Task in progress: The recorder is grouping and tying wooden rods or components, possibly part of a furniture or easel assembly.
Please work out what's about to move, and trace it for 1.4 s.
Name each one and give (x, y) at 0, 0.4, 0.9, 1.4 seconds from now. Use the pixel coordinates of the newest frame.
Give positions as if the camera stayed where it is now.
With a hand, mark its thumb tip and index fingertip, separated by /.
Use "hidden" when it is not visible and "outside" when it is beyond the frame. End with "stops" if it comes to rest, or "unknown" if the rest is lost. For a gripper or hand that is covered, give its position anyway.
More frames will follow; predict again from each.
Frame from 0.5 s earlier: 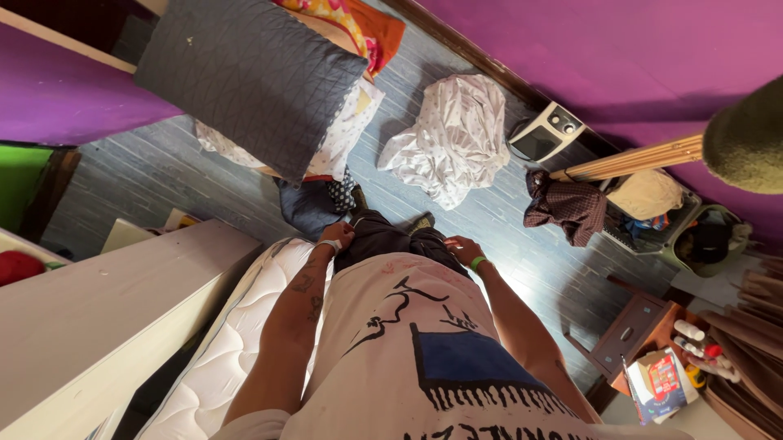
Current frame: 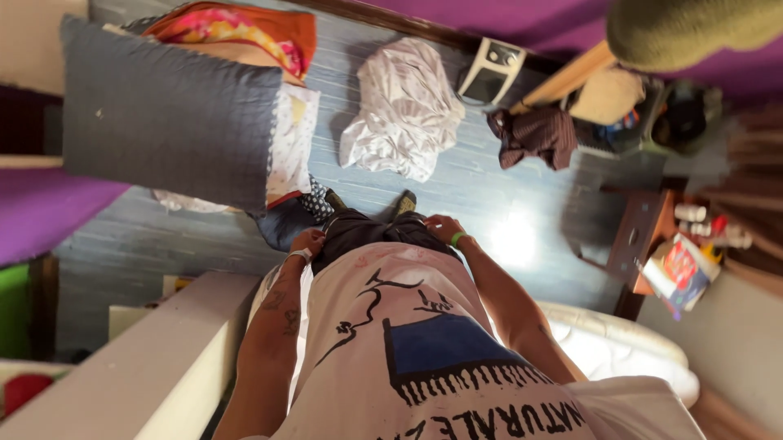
left hand: (325, 236)/(324, 233) (324, 214)/(323, 212) (325, 215)/(324, 212) (349, 201)/(350, 199)
right hand: (428, 226)/(424, 221) (429, 241)/(425, 236) (423, 242)/(419, 237) (403, 213)/(400, 209)

